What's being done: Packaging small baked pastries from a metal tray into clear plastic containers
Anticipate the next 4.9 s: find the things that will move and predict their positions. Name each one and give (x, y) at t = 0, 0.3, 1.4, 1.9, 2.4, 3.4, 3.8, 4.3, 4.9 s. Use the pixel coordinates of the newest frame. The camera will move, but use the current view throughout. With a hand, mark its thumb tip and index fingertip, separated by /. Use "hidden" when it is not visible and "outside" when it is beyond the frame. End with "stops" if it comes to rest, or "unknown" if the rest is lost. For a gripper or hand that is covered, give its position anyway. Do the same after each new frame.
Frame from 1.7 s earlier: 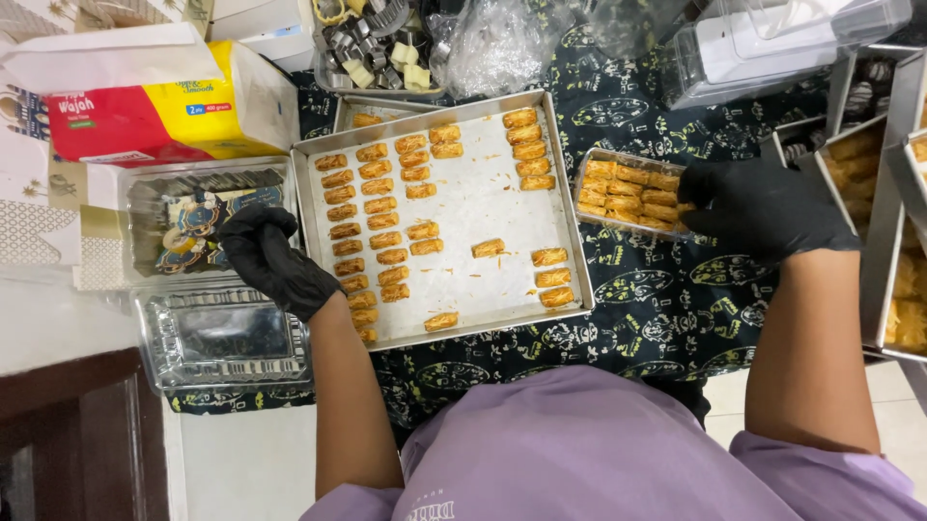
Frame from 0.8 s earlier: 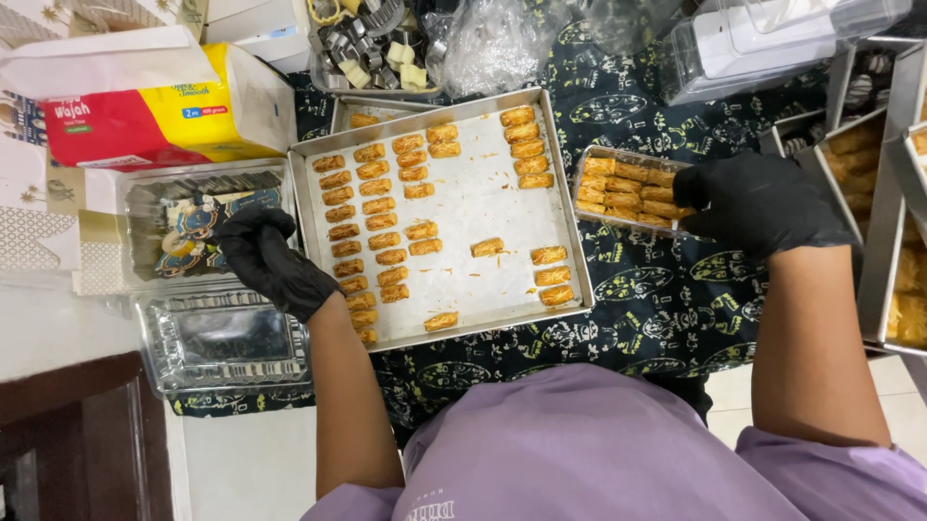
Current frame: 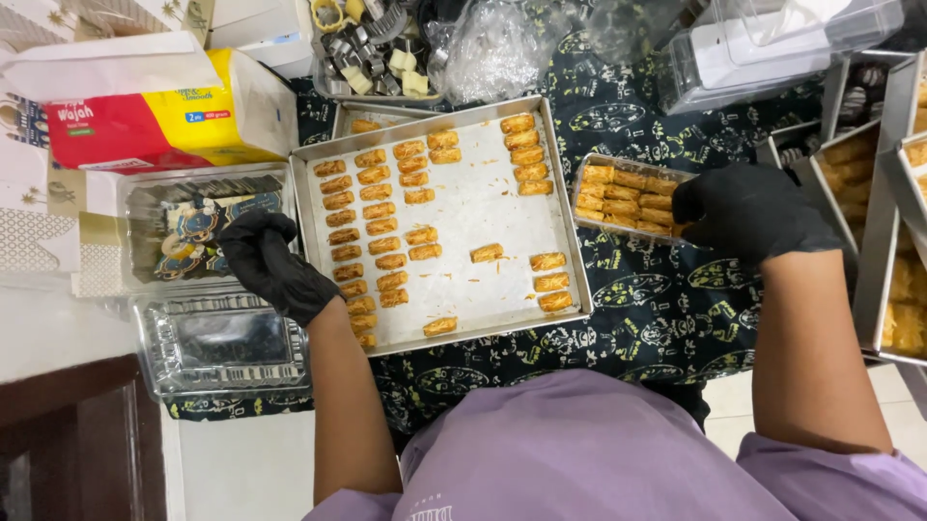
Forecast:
left hand: (272, 232)/(263, 222) (270, 228)/(254, 217) (261, 225)/(263, 214) (272, 239)/(259, 226) (273, 233)/(242, 221) (245, 247)/(237, 230) stops
right hand: (698, 240)/(679, 219) (685, 230)/(669, 212) (676, 211)/(667, 202) (632, 200)/(625, 183) (401, 254)/(397, 244) (347, 267)/(366, 258) (345, 269)/(359, 252) (346, 270)/(357, 255) (341, 283)/(347, 260)

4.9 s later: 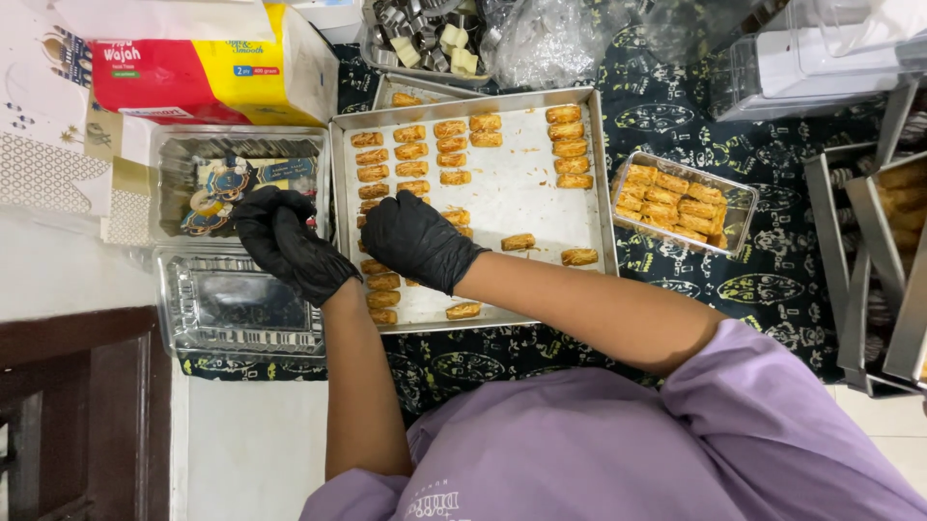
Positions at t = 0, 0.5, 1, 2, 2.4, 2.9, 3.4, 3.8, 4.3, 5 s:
golden-brown pastry roll: (368, 246) (447, 226) hidden hidden hidden hidden hidden hidden hidden hidden
left hand: (283, 210)/(276, 197) (280, 208)/(266, 189) (298, 209)/(287, 194) stops
right hand: (367, 258)/(375, 235) (444, 248)/(446, 222) (700, 232)/(699, 206) (723, 263)/(669, 213) (685, 231)/(686, 225) (682, 227)/(687, 222) (681, 226)/(685, 221) (586, 216)/(579, 202) (475, 207)/(475, 195) (459, 227)/(459, 209)

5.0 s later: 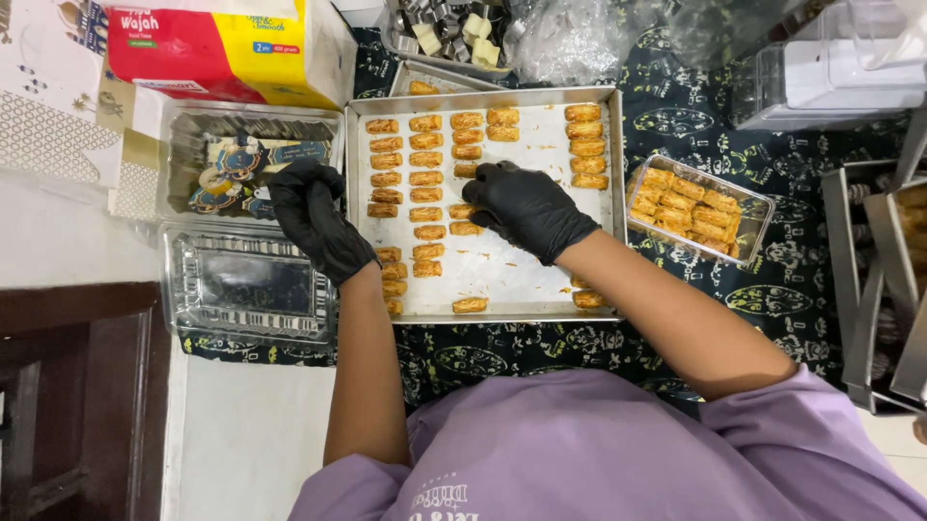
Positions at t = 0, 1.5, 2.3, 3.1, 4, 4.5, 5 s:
right hand: (472, 218)/(473, 200) (676, 209)/(671, 185) (743, 260)/(695, 219) (727, 263)/(672, 214) (722, 229)/(685, 212) (700, 227)/(690, 220) (710, 235)/(698, 220)

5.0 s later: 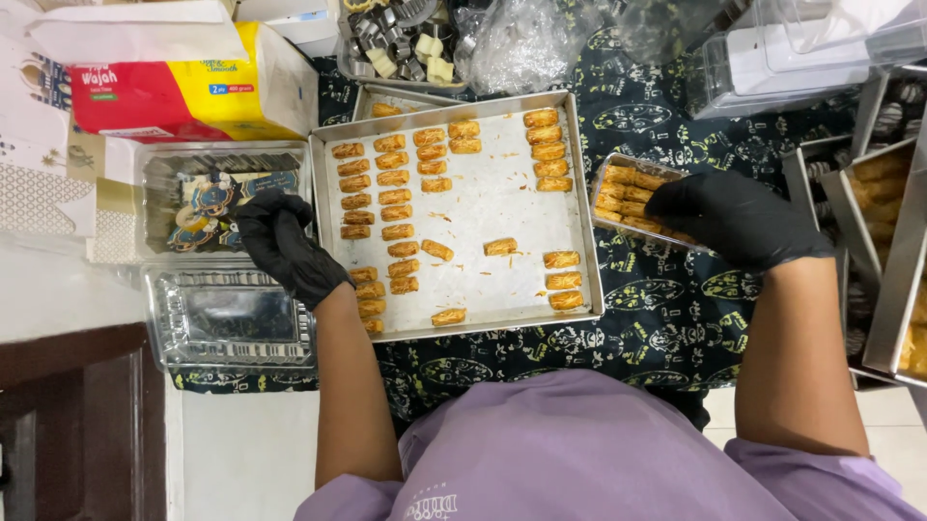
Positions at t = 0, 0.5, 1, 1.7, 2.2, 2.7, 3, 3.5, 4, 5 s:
golden pastry roll: (391, 161) (391, 161) (391, 161) (387, 162) (525, 155) hidden hidden hidden hidden hidden
left hand: (288, 212)/(270, 197) (294, 220)/(277, 204) (330, 211)/(318, 197) (321, 214)/(311, 197) (321, 215)/(314, 199) (326, 222)/(326, 208) (326, 220)/(329, 208) (326, 217)/(332, 208) (330, 218)/(332, 206) (331, 213)/(331, 200)
right hand: (670, 227)/(660, 212) (503, 175)/(499, 163) (399, 160)/(397, 142) (391, 152)/(398, 152) (544, 171)/(551, 152) (631, 222)/(626, 201) (622, 222)/(619, 201) (626, 218)/(622, 210) (622, 218)/(620, 210) (616, 221)/(614, 204)

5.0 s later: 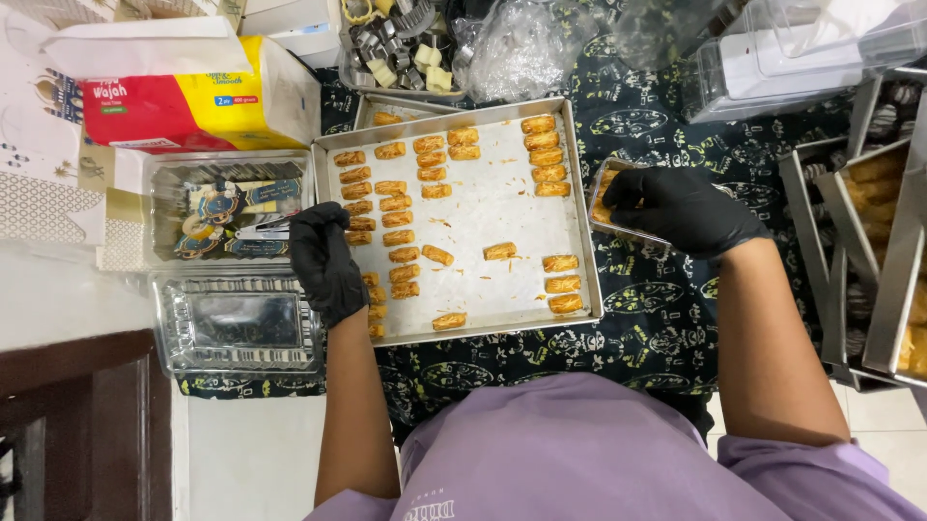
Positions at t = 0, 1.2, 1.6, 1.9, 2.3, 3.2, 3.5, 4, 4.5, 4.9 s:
golden pastry roll: (498, 252) (498, 252) (498, 252) (498, 252) (500, 250) (500, 242) (501, 243) (501, 242) (498, 239) (597, 191)
left hand: (334, 218)/(334, 206) (341, 212)/(339, 204) (380, 186)/(376, 180) (393, 193)/(372, 164) (391, 201)/(340, 167) (383, 199)/(340, 166) (381, 196)/(331, 167) (378, 197)/(327, 166) (382, 200)/(333, 168) (384, 202)/(342, 173)
right hand: (613, 223)/(612, 206) (605, 215)/(600, 204) (529, 230)/(526, 212) (492, 262)/(491, 241) (497, 270)/(498, 244) (501, 251)/(504, 239) (503, 252)/(505, 240) (505, 250)/(503, 240) (504, 217)/(495, 226) (598, 206)/(592, 188)

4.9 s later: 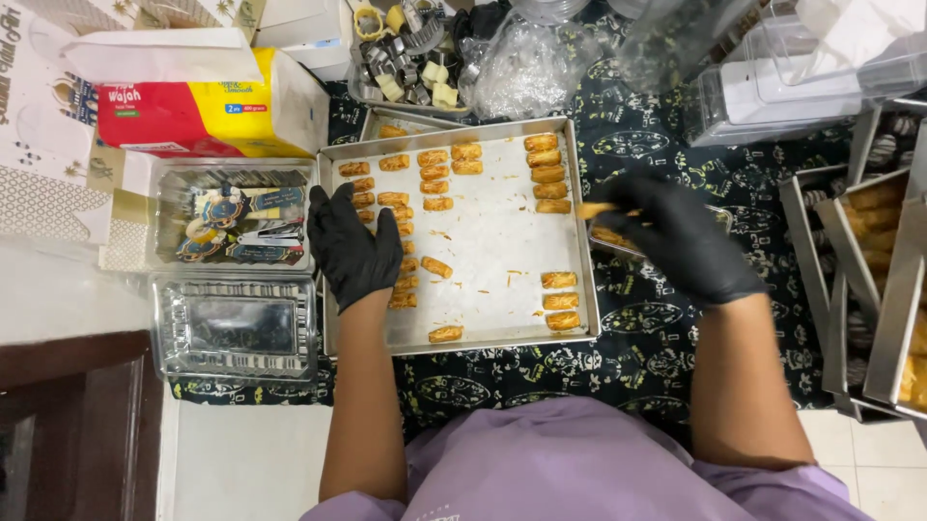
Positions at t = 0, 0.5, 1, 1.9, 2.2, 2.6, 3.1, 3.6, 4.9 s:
right hand: (594, 224)/(589, 206) (606, 227)/(611, 206) (614, 225)/(609, 209) (612, 226)/(612, 212) (618, 223)/(612, 211) (571, 220)/(569, 198) (561, 197)/(567, 197) (553, 227)/(556, 200) (636, 220)/(635, 199)

